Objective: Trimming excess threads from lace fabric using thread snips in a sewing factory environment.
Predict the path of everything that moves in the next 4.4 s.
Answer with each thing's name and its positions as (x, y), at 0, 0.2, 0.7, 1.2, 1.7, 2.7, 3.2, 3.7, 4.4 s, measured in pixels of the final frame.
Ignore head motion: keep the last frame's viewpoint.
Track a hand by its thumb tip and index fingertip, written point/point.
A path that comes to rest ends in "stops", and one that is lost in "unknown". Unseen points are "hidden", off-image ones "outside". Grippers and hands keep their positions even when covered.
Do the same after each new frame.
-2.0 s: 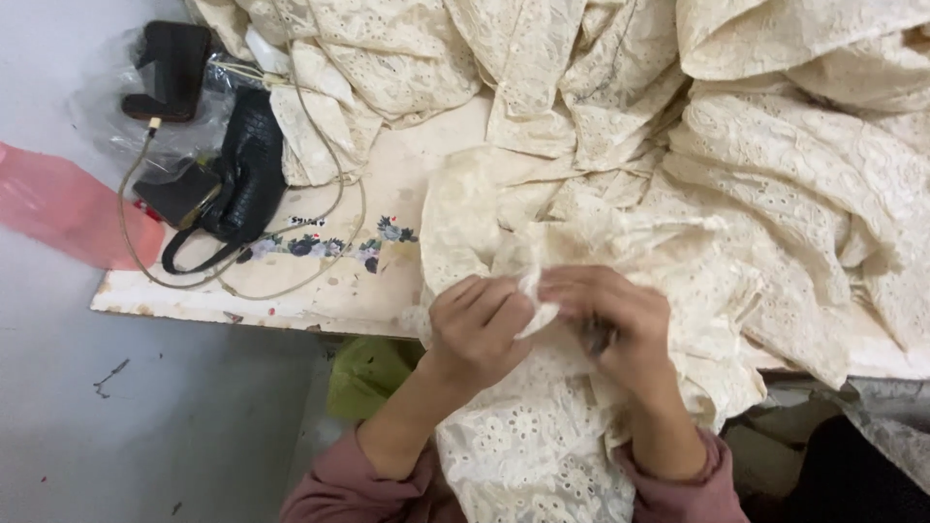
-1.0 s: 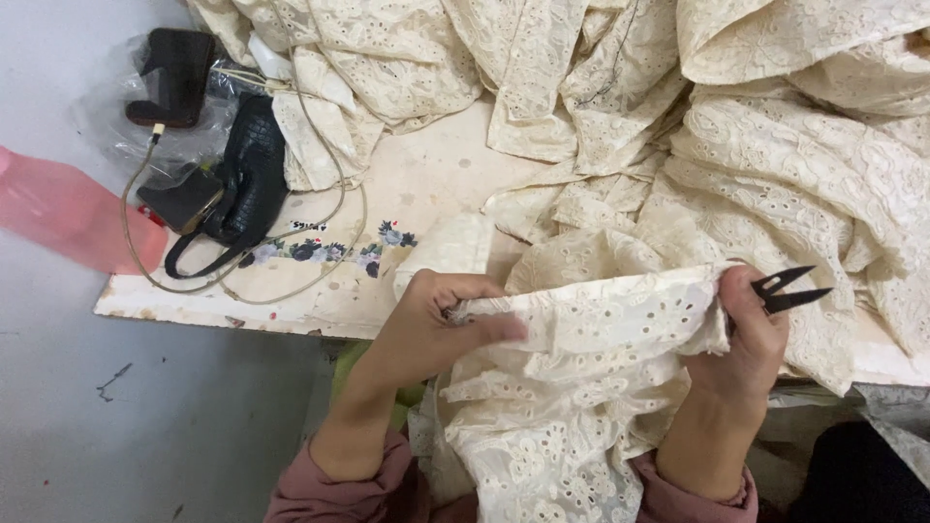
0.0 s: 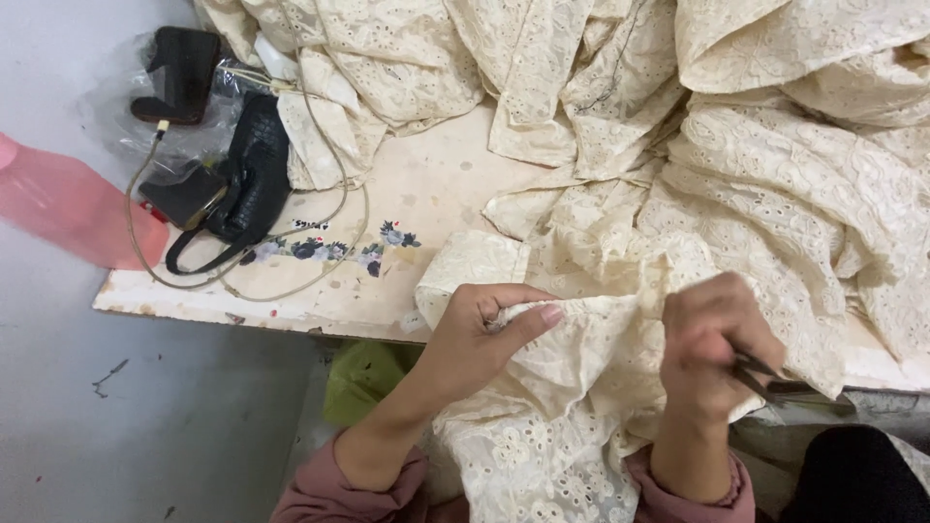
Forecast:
black thread snips: (763, 381) (631, 368) (661, 333) (631, 345) (622, 347) (618, 344) (697, 331) (663, 334) (662, 323)
left hand: (558, 311)/(572, 314) (574, 321)/(592, 324) (573, 336)/(592, 326) (581, 339)/(603, 335) (578, 334)/(590, 339) (573, 321)/(525, 368) (521, 325)/(515, 332) (552, 330)/(553, 320) (582, 343)/(559, 311)
right hand: (671, 319)/(665, 341) (592, 331)/(597, 318) (646, 338)/(675, 316) (615, 353)/(635, 338) (614, 359)/(635, 344) (625, 346)/(624, 346) (655, 311)/(658, 306) (617, 315)/(601, 319) (609, 296)/(602, 313)

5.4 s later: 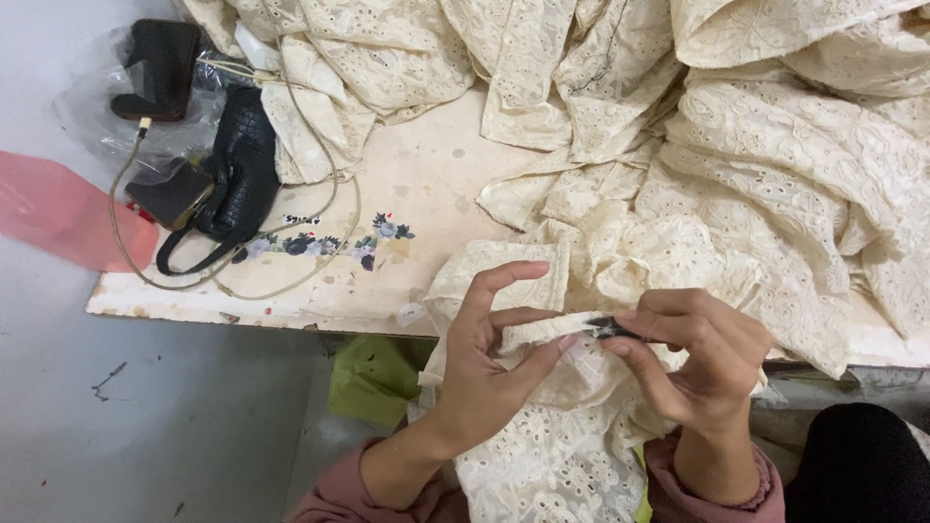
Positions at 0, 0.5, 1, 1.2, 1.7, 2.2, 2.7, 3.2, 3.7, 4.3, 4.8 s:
black thread snips: (618, 328) (629, 336) (622, 335) (636, 341) (776, 343) (729, 334) (751, 307) (653, 359) (613, 335) (654, 354) (716, 299)
left hand: (574, 341)/(544, 274) (572, 342)/(545, 274) (568, 343)/(546, 276) (566, 342)/(543, 276) (571, 342)/(549, 278) (518, 306)/(501, 304) (497, 338)/(487, 343) (556, 335)/(552, 331) (559, 338)/(561, 321) (552, 361)/(531, 352) (508, 331)/(493, 329)
right hand: (609, 332)/(630, 325) (612, 338)/(638, 328) (619, 339)/(636, 332) (620, 346)/(638, 329) (710, 306)/(702, 327) (673, 328)/(674, 326) (694, 287)/(705, 284) (610, 329)/(604, 327) (600, 341)/(629, 322) (616, 337)/(649, 280) (675, 265)/(677, 260)

